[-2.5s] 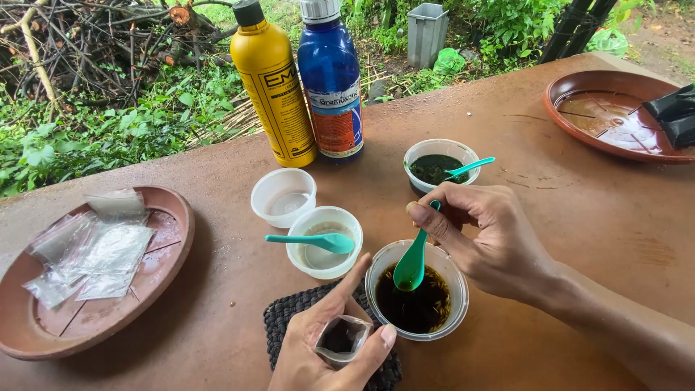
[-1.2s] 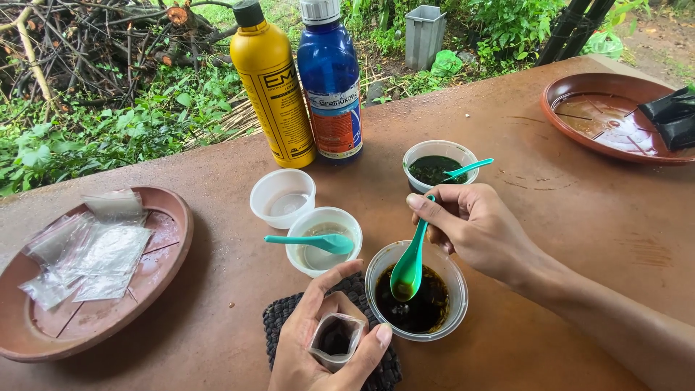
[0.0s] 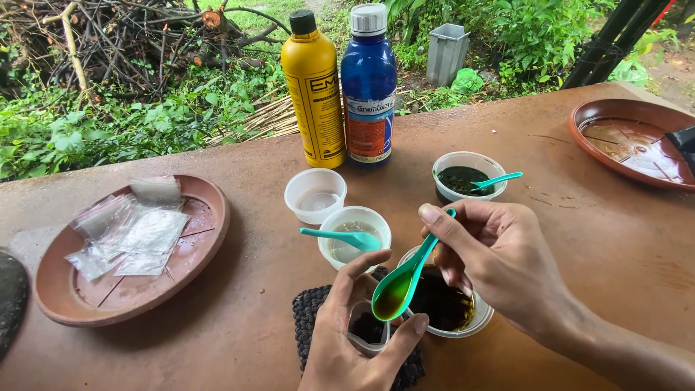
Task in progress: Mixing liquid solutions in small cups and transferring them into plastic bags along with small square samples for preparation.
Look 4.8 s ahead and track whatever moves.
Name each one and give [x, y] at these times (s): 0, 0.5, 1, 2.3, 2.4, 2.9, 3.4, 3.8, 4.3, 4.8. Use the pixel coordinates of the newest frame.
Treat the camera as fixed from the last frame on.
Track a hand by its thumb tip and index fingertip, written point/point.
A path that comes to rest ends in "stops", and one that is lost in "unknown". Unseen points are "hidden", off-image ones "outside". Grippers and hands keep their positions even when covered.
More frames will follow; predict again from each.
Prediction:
green plastic soup spoon: [404, 280] [382, 301] [450, 245] [444, 265] [444, 265] [454, 256] [420, 274] [382, 295] [440, 240] [447, 261]
right hand: [424, 209]/[433, 256] [417, 310]/[415, 298] [477, 189]/[469, 212] [451, 214]/[453, 241] [452, 209]/[455, 239] [467, 196]/[473, 221] [437, 206]/[441, 235] [395, 261]/[396, 273] [482, 176]/[469, 201] [453, 209]/[456, 234]

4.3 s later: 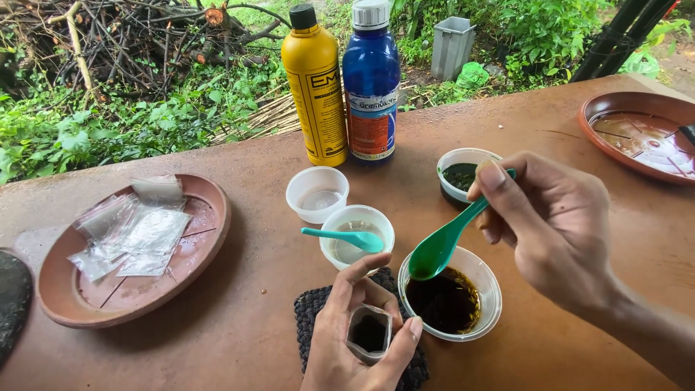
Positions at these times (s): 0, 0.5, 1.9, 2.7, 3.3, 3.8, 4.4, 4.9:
green plastic soup spoon: [444, 240] [452, 261] [456, 256] [389, 306] [458, 238] [447, 259] stops
left hand: [419, 319]/[391, 253] [418, 318]/[385, 257] [419, 318]/[388, 258] [421, 317]/[393, 255] [409, 305]/[382, 249] [413, 312]/[382, 256] stops
right hand: [487, 174]/[474, 200] [458, 208]/[460, 233] [466, 190]/[469, 223] [415, 300]/[409, 298] [500, 178]/[487, 202] [454, 203]/[456, 232] [444, 209]/[448, 241] [446, 201]/[451, 231]

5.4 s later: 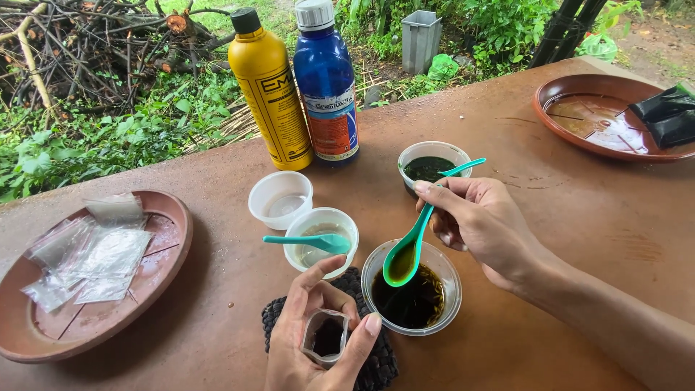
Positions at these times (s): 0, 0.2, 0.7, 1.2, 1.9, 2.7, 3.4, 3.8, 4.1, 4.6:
green plastic soup spoon: [409, 249] [407, 250] [369, 271] [344, 305] [404, 261] [413, 253] [359, 280] [342, 292] [392, 246] [397, 261]
right hand: [418, 183]/[423, 214] [418, 183]/[422, 209] [385, 197]/[388, 229] [371, 287]/[367, 286] [411, 211]/[417, 237] [422, 195]/[423, 220] [369, 207]/[375, 242] [365, 262]/[364, 268] [426, 182]/[418, 204] [399, 209]/[409, 239]

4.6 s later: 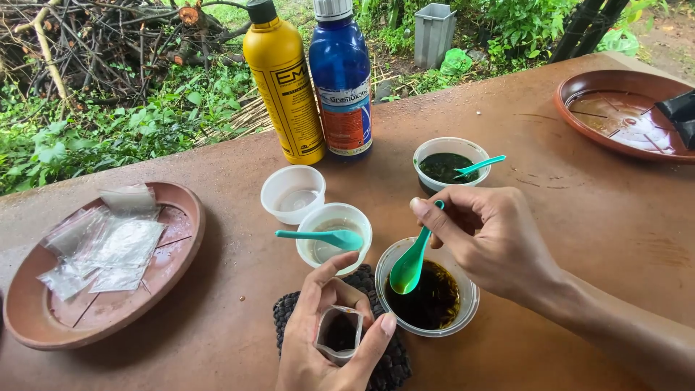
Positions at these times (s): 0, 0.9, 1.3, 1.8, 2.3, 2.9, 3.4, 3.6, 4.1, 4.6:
green plastic soup spoon: [413, 260] [424, 241] [410, 259] [346, 318] [415, 230] [431, 250] [426, 255] [428, 254] [425, 255] [422, 261]
right hand: [415, 206]/[425, 237] [430, 181]/[435, 213] [419, 189]/[421, 217] [371, 313]/[368, 309] [453, 157]/[445, 189] [457, 190]/[451, 216] [444, 201]/[442, 228] [450, 196]/[446, 223] [446, 198]/[443, 222] [429, 207]/[434, 237]

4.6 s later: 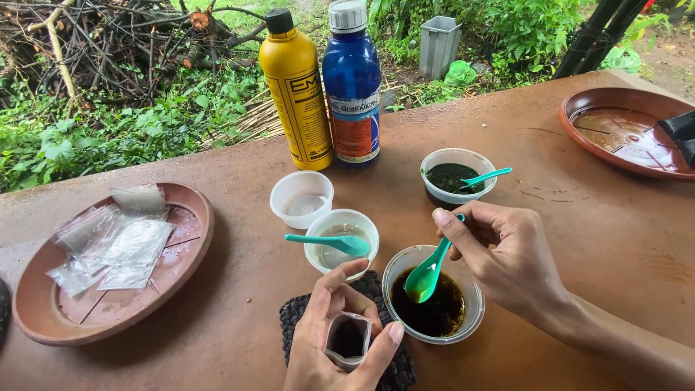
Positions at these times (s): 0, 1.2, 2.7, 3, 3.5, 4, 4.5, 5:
green plastic soup spoon: [429, 269] [420, 268] [425, 266] [425, 265] [424, 267] [425, 269] [432, 258] [404, 277]
right hand: [437, 217]/[441, 246] [434, 201]/[435, 227] [427, 209]/[435, 239] [424, 210]/[434, 242] [424, 209]/[432, 239] [419, 214]/[432, 244] [435, 195]/[441, 226] [419, 204]/[422, 234]

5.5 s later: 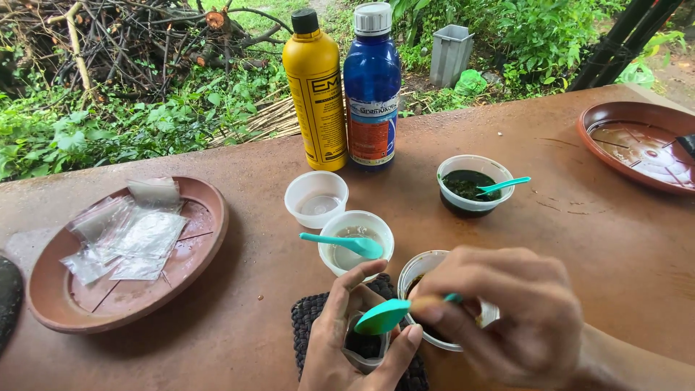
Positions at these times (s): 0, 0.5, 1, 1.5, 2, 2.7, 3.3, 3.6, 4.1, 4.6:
green plastic soup spoon: [390, 314] [454, 263] [442, 278] [441, 276] [452, 263] [414, 284] [401, 300] [454, 248] [441, 273] [439, 277]
right hand: [422, 305]/[418, 303] [479, 201]/[472, 230] [450, 226]/[452, 253] [450, 219]/[452, 249] [464, 202]/[466, 233] [431, 212]/[432, 242] [437, 266]/[429, 279] [491, 183]/[480, 211] [452, 216]/[454, 246] [447, 224]/[451, 254]

